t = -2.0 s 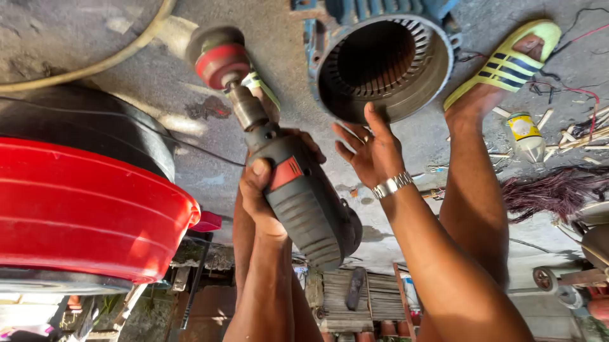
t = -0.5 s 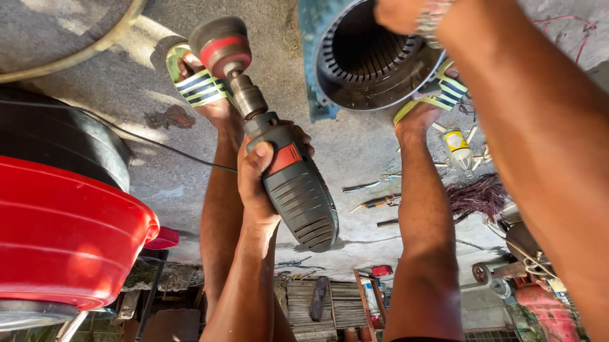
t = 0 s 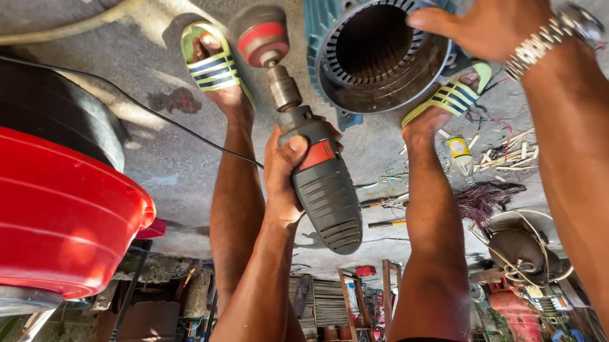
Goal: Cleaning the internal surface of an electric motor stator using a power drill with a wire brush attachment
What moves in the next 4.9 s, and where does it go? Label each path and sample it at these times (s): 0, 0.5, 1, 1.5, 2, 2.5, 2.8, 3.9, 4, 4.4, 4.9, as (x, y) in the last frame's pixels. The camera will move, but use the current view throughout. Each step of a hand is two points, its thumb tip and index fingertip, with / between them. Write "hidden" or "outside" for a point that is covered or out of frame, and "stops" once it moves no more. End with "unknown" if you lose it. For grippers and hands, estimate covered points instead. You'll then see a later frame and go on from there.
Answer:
power drill with wire cup brush: (309, 147) (353, 177) (393, 170) (386, 164) (364, 169) (346, 172) (345, 166) (376, 178) (374, 179) (367, 175) (357, 171)
blue electric motor stator: (379, 48) (378, 51) (353, 63) stops
left hand: (302, 144)/(314, 124) (356, 180)/(361, 153) (387, 161)/(396, 151) (371, 146)/(395, 144) (354, 149)/(367, 158) (336, 150)/(350, 157) (333, 142)/(347, 153) (359, 149)/(375, 159) (359, 150)/(374, 157) (352, 145)/(369, 156) (344, 141)/(357, 151)
right hand: (431, 120)/(431, 106) (416, 55)/(441, 12) (422, 257)/(428, 195) (377, 240)/(426, 191) (377, 242)/(398, 184) (357, 244)/(377, 185) (361, 242)/(379, 179) (418, 236)/(393, 178) (417, 238)/(393, 177) (414, 227)/(384, 175) (394, 234)/(379, 170)

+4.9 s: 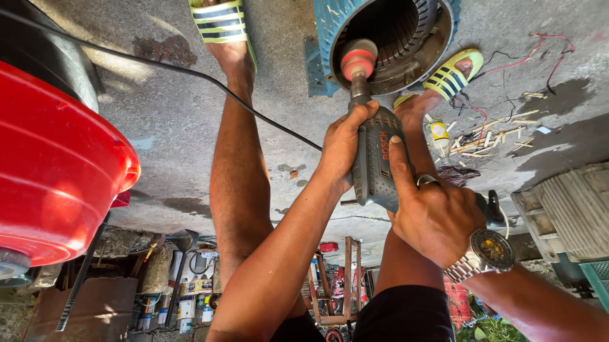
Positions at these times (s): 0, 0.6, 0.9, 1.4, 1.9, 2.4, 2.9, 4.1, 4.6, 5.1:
power drill with wire cup brush: (377, 139) (396, 143) (383, 142) (378, 136) (411, 125) (421, 125) (399, 131) (417, 136) (411, 135) (412, 139)
left hand: (370, 107)/(375, 120) (379, 109)/(395, 119) (366, 113)/(379, 120) (368, 105)/(379, 117) (428, 97)/(419, 112) (432, 101)/(419, 119) (408, 108)/(408, 126) (414, 117)/(421, 124) (410, 114)/(417, 124) (408, 117)/(414, 132)
right hand: (406, 201)/(401, 139) (431, 209)/(412, 139) (422, 190)/(398, 141) (408, 198)/(399, 136) (408, 197)/(441, 138) (411, 191)/(448, 139) (395, 210)/(426, 166) (418, 217)/(439, 181) (413, 214)/(432, 181) (412, 219)/(431, 186)

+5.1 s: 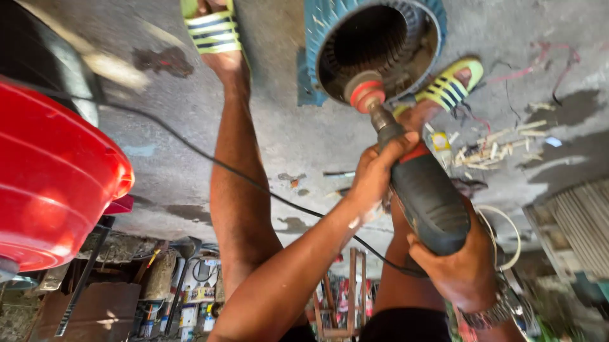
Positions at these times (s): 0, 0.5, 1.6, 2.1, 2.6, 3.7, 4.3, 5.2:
power drill with wire cup brush: (412, 160) (408, 152) (410, 148) (409, 157) (404, 147) (385, 147) (384, 154) (379, 143)
left hand: (408, 138)/(415, 152) (404, 129)/(414, 145) (409, 134)/(413, 143) (402, 138)/(407, 148) (400, 129)/(406, 143) (381, 130)/(394, 141) (372, 127)/(394, 134) (371, 122)/(386, 128)
right hand: (412, 241)/(432, 207) (416, 230)/(433, 192) (418, 232)/(436, 195) (413, 238)/(434, 193) (411, 230)/(433, 180) (394, 233)/(421, 178) (393, 233)/(415, 167) (386, 222)/(413, 160)

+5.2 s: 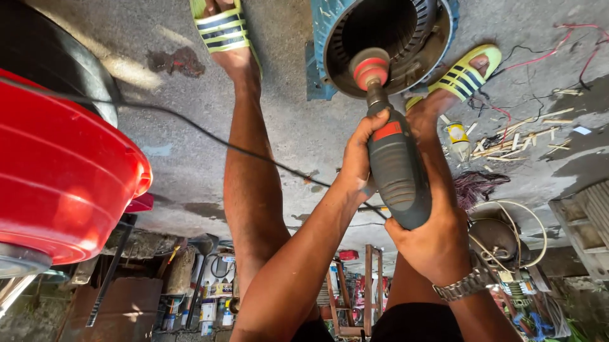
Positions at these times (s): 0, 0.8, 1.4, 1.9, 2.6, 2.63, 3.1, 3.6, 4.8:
power drill with wire cup brush: (389, 138) (390, 155) (387, 143) (378, 141) (391, 139) (391, 139) (408, 140) stops
left hand: (381, 116)/(397, 122) (384, 115)/(392, 131) (384, 112)/(391, 127) (381, 106)/(388, 120) (382, 109)/(397, 121) (382, 110)/(397, 121) (409, 117)/(425, 135) (403, 116)/(417, 136) (402, 121)/(411, 141)
right hand: (399, 218)/(425, 154) (399, 225)/(424, 166) (392, 224)/(417, 165) (388, 222)/(413, 159) (386, 217)/(434, 171) (387, 217)/(436, 172) (407, 213)/(452, 172) (403, 210)/(440, 177) (403, 216)/(437, 184)

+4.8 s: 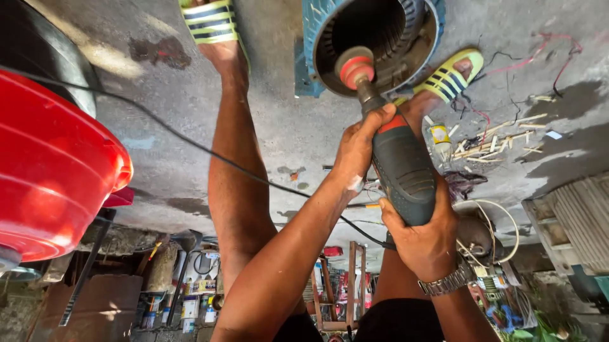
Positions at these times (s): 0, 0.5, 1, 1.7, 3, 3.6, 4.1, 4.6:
power drill with wire cup brush: (392, 134) (386, 137) (399, 130) (392, 132) (413, 140) (419, 145) (413, 140) (420, 137)
left hand: (385, 113)/(394, 133) (380, 109)/(385, 129) (399, 106)/(399, 122) (403, 105)/(395, 123) (420, 111)/(419, 133) (419, 117)/(423, 134) (417, 113)/(421, 129) (430, 107)/(426, 128)
right hand: (386, 208)/(419, 176) (378, 206)/(413, 174) (383, 191)/(428, 156) (375, 185)/(417, 153) (392, 206)/(440, 173) (397, 213)/(447, 181) (393, 211)/(436, 181) (400, 199)/(446, 171)

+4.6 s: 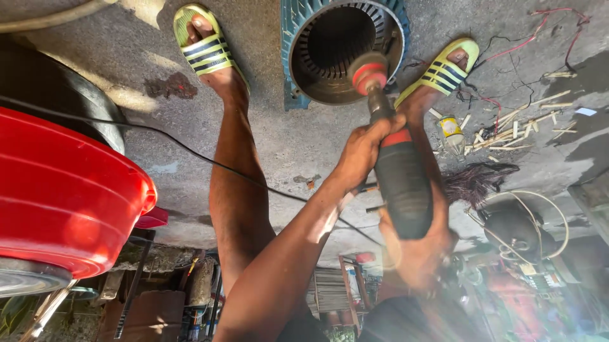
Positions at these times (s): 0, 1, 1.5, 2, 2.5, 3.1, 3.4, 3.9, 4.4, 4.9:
power drill with wire cup brush: (395, 146) (396, 151) (389, 142) (386, 143) (370, 143) (364, 115) (360, 88) (362, 99) (360, 98) (364, 100)
left hand: (399, 118)/(401, 138) (392, 132)/(403, 138) (380, 126)/(390, 142) (381, 122)/(386, 141) (364, 121)/(375, 134) (351, 95)/(372, 111) (350, 63)/(367, 78) (344, 81)/(366, 82) (337, 77)/(365, 87) (343, 75)/(371, 81)
right hand: (383, 208)/(425, 178) (389, 224)/(433, 190) (382, 218)/(416, 196) (380, 218)/(420, 187) (363, 211)/(400, 172) (368, 185)/(400, 143) (361, 147)/(392, 112) (371, 168)/(397, 124) (383, 169)/(399, 125) (397, 166)/(408, 109)

